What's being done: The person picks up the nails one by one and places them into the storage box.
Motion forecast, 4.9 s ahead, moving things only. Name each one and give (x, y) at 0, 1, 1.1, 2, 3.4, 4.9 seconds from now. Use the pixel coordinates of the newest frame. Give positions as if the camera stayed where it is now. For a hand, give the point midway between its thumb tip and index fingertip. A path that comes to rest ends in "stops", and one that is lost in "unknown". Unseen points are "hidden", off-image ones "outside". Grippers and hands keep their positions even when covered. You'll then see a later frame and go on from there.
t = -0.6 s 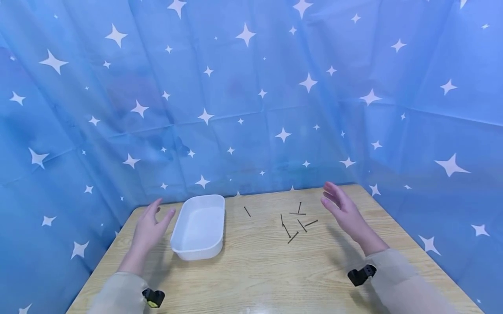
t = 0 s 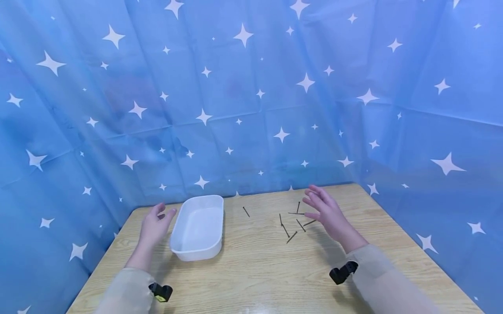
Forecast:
white plastic storage box: (199, 228) (199, 228) (199, 228) (198, 228) (213, 235) (219, 248)
left hand: (174, 206) (177, 213) (178, 214) (181, 221) (194, 229) (200, 240)
right hand: (316, 190) (288, 200) (286, 201) (272, 208) (286, 211) (298, 211)

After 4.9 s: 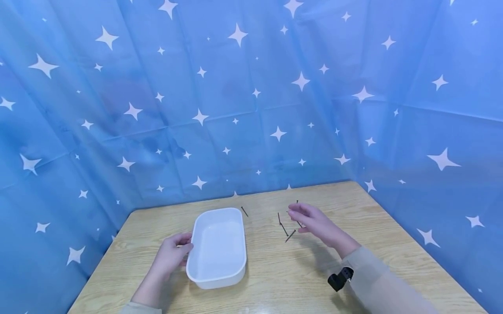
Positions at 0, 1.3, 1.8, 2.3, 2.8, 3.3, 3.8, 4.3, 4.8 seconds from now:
dark metal nail: (284, 229) (284, 229) (284, 229) (284, 229) (283, 226) (281, 227) (283, 226) (285, 217) (282, 208)
right hand: (296, 209) (289, 210) (291, 224) (295, 234) (296, 235) (297, 234) (298, 232) (302, 224) (301, 214)

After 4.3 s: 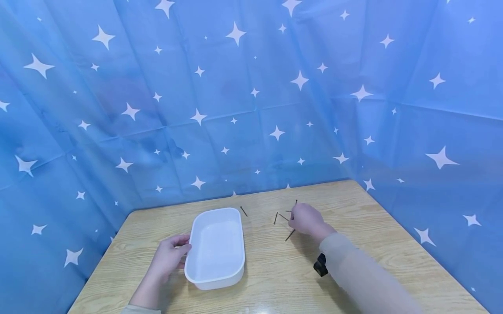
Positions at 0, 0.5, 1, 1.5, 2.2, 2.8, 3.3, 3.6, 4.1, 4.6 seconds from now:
dark metal nail: (284, 217) (282, 208) (274, 203) (260, 203) (239, 211) (222, 224) (226, 233) stops
right hand: (302, 224) (300, 214) (291, 208) (273, 209) (253, 216) (236, 230) (237, 231) (236, 232) (240, 221) (247, 202)

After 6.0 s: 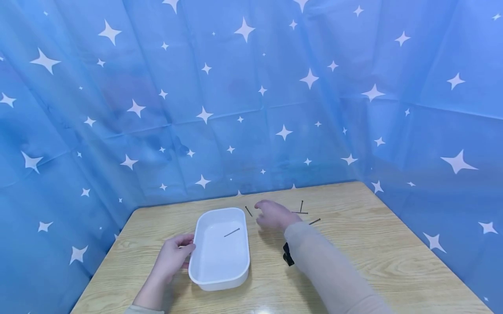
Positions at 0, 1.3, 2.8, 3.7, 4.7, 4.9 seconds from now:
dark metal nail: (248, 211) (249, 212) (261, 227) stops
right hand: (262, 213) (256, 227) (269, 218) (271, 230) (273, 231) (275, 230)

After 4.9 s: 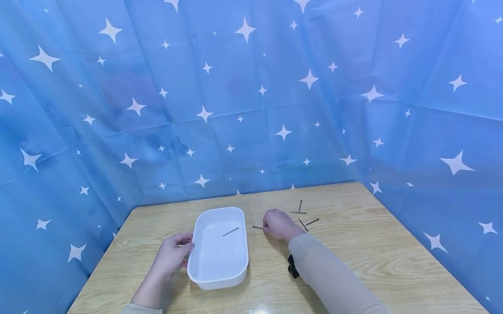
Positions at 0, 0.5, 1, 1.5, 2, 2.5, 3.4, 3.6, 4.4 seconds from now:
dark metal nail: (259, 228) (260, 228) (259, 222) (259, 213) (262, 201) (264, 201) (253, 203) (249, 204) (227, 218)
right hand: (274, 229) (274, 231) (276, 226) (271, 218) (273, 207) (276, 206) (264, 208) (260, 210) (239, 223)

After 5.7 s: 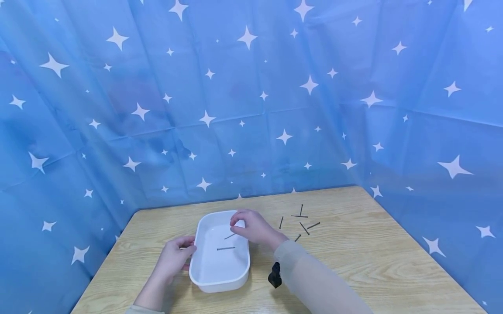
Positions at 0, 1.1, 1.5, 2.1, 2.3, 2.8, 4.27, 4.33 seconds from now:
right hand: (236, 228) (266, 205) (276, 201) (289, 198) (293, 197) (306, 195) (325, 211) (326, 212)

